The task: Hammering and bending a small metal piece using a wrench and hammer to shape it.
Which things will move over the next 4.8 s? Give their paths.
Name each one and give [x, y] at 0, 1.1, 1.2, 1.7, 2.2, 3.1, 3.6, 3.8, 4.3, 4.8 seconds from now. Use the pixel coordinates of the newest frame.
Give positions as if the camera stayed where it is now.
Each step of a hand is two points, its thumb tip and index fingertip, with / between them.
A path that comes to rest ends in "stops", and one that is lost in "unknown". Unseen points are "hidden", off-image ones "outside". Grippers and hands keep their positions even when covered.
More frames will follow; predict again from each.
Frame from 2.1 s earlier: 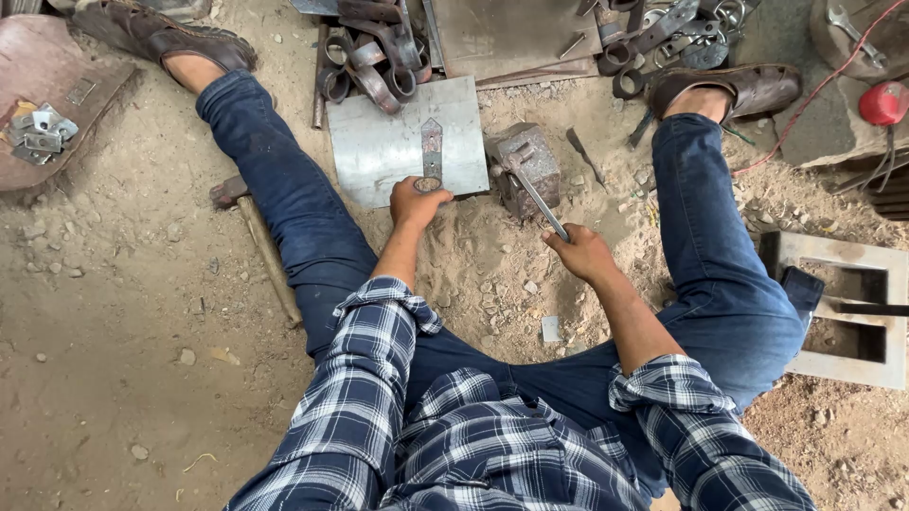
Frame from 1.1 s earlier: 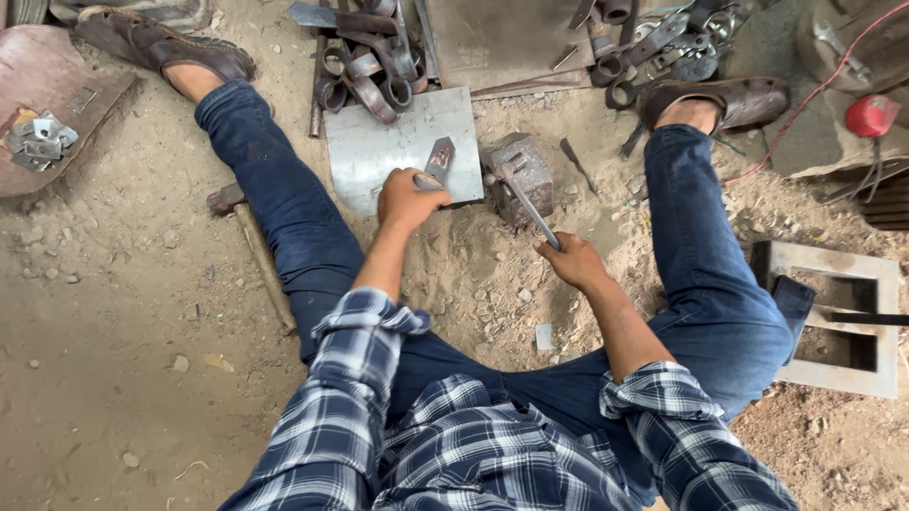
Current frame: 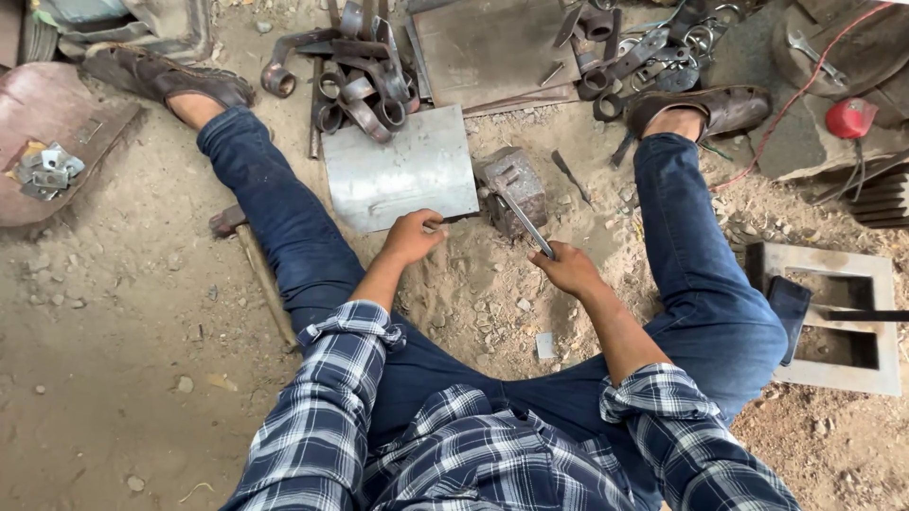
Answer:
small metal-handled hammer: [521, 217] [534, 207] [536, 207] [559, 200] [553, 193] [561, 204] [600, 203] [602, 202] [609, 191] [622, 186]
left hand: [446, 233]/[439, 218] [529, 376]/[591, 308] [522, 373]/[582, 307] [484, 449]/[557, 377] outside/[483, 496] [385, 388]/[387, 358] [358, 398]/[358, 372] [412, 393]/[411, 369] [504, 435]/[504, 399] [366, 446]/[347, 399]
right hand: [530, 254]/[547, 265] [559, 242]/[562, 222] [564, 239]/[562, 220] [588, 208]/[590, 208] [582, 192]/[589, 170] [604, 189]/[606, 168] [638, 186]/[617, 175] [632, 187]/[614, 182] [641, 177]/[617, 158] [659, 165]/[619, 152]

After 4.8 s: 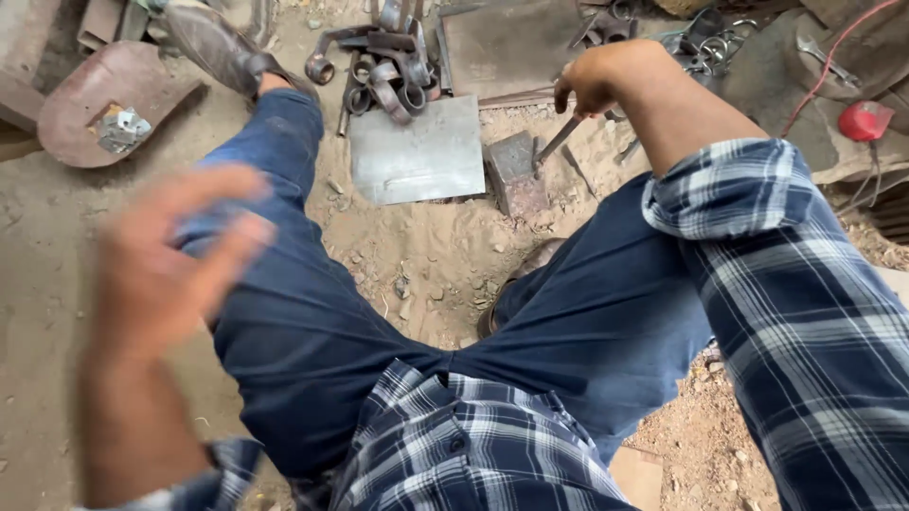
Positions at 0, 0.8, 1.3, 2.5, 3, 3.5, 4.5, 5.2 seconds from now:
small metal-handled hammer: [558, 139] [534, 167] [546, 178] [586, 117] [580, 132] [571, 139] [660, 119] [664, 143]
flat metal strap with ring end: [607, 59] [607, 59] [607, 59] [607, 59] [579, 90] [562, 123] [568, 125] [562, 130]
left hand: [258, 225]/[247, 187] [346, 183]/[358, 180] [455, 192]/[479, 159] [407, 155]/[417, 131] [402, 154]/[412, 129] [411, 172]/[422, 147] [526, 183]/[538, 170] [515, 176]/[525, 171]
right hand: [586, 118]/[557, 110] [558, 176]/[556, 156] [581, 188]/[590, 184] [595, 149]/[597, 133] [593, 152]/[590, 148] [595, 152]/[588, 154] [627, 160]/[631, 172] [637, 175]/[636, 189]

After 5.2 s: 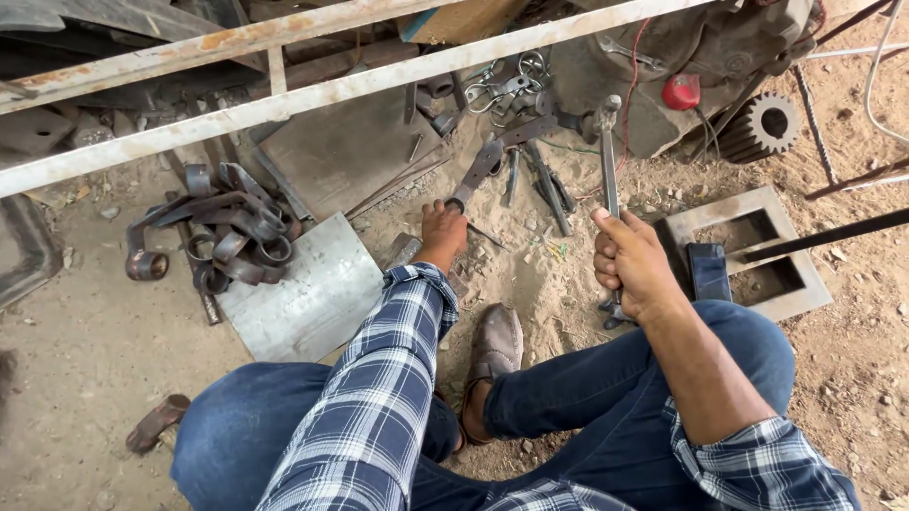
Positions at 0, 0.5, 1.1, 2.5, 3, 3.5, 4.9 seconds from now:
small metal-handled hammer: [609, 170] [591, 177] [522, 201] [444, 242] [461, 254] [453, 234] [465, 232]
flat metal strap with ring end: [476, 173] [468, 178] [411, 244] [418, 258] [415, 254] [409, 249] [420, 251]
left hand: [456, 238]/[461, 227] [470, 173]/[479, 171] [357, 246]/[364, 243] [399, 271]/[409, 276] [394, 272]/[403, 274] [415, 263]/[420, 277] [407, 265]/[418, 270]
right hand: [601, 212]/[605, 223] [587, 216]/[588, 227] [533, 238]/[535, 249] [471, 269]/[486, 298] [485, 273]/[500, 295] [475, 261]/[491, 293] [481, 253]/[495, 287]

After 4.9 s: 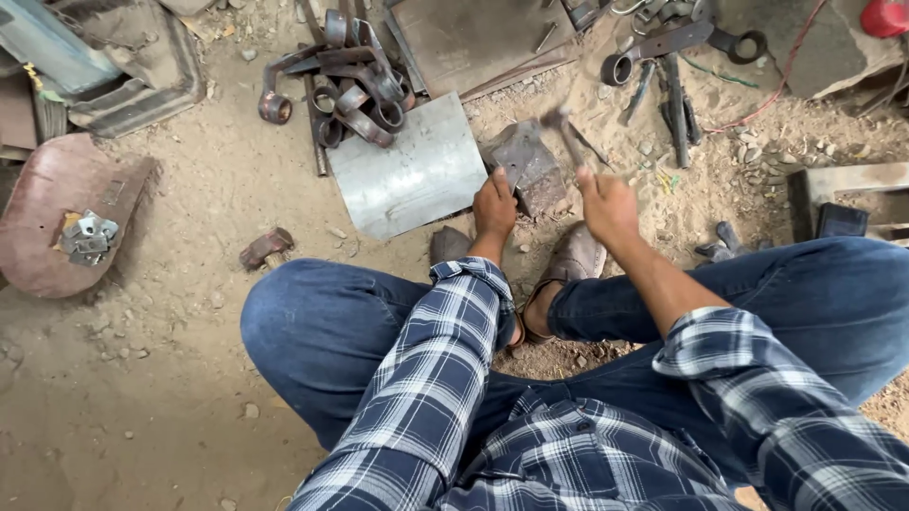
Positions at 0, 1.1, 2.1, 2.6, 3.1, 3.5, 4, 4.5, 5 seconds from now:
small metal-handled hammer: [571, 142] [624, 115] [592, 123] [583, 140] [566, 157] [599, 126] [585, 127] [571, 140] [562, 147]
left hand: [499, 167]/[505, 177] [499, 168]/[502, 180] [503, 173]/[503, 185] [495, 177]/[494, 195] stops
right hand: [582, 167]/[587, 208] [616, 149]/[603, 179] [594, 154]/[590, 190] [588, 166]/[586, 187] [573, 182]/[588, 200] [598, 156]/[591, 172] [590, 157]/[588, 172] [577, 167]/[585, 189] [572, 174]/[582, 196]

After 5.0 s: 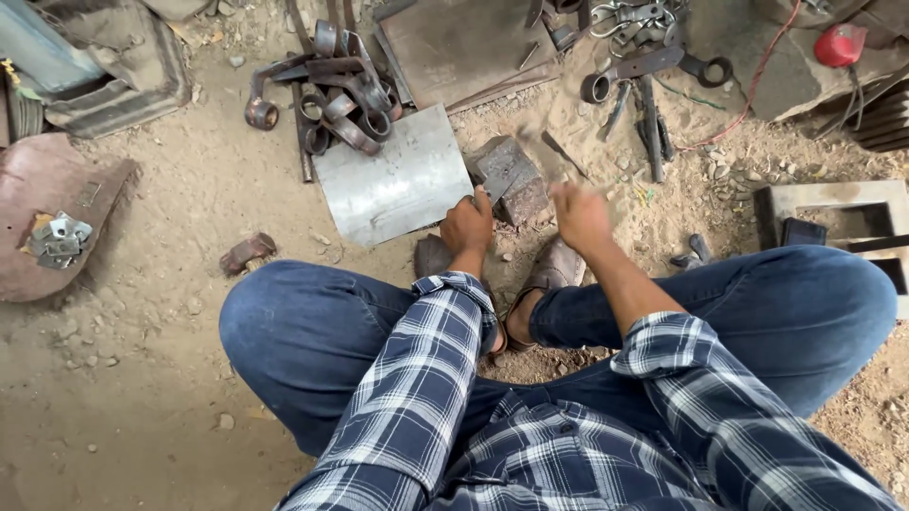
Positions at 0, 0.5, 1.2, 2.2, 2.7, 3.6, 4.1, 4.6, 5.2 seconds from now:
small metal-handled hammer: [545, 159] [549, 140] [558, 133] [539, 145] [535, 159] [591, 123] [626, 98] [564, 109] [584, 106]
right hand: [555, 186]/[564, 207] [556, 166]/[561, 195] [571, 169]/[565, 203] [555, 181]/[555, 211] [549, 192]/[560, 215] [585, 164]/[574, 175] [609, 159]/[591, 177] [585, 161]/[572, 191] [581, 167]/[574, 197]

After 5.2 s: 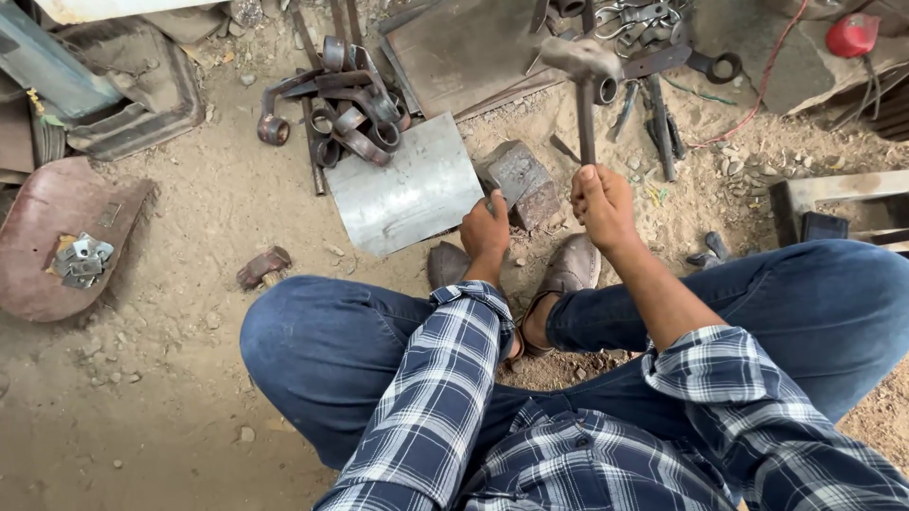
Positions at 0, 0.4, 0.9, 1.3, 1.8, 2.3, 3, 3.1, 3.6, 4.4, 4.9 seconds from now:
small metal-handled hammer: [585, 106] [556, 158] [625, 109] [545, 144] [550, 147] [549, 162] [557, 132] [562, 109] [567, 172] [557, 185] [574, 134]
right hand: [585, 167]/[579, 198] [565, 187]/[581, 215] [617, 159]/[605, 178] [561, 179]/[573, 204] [568, 181]/[577, 204] [572, 189]/[577, 225] [578, 170]/[578, 203] [581, 156]/[577, 183] [576, 202]/[588, 225] [571, 200]/[581, 218] [587, 165]/[580, 184]

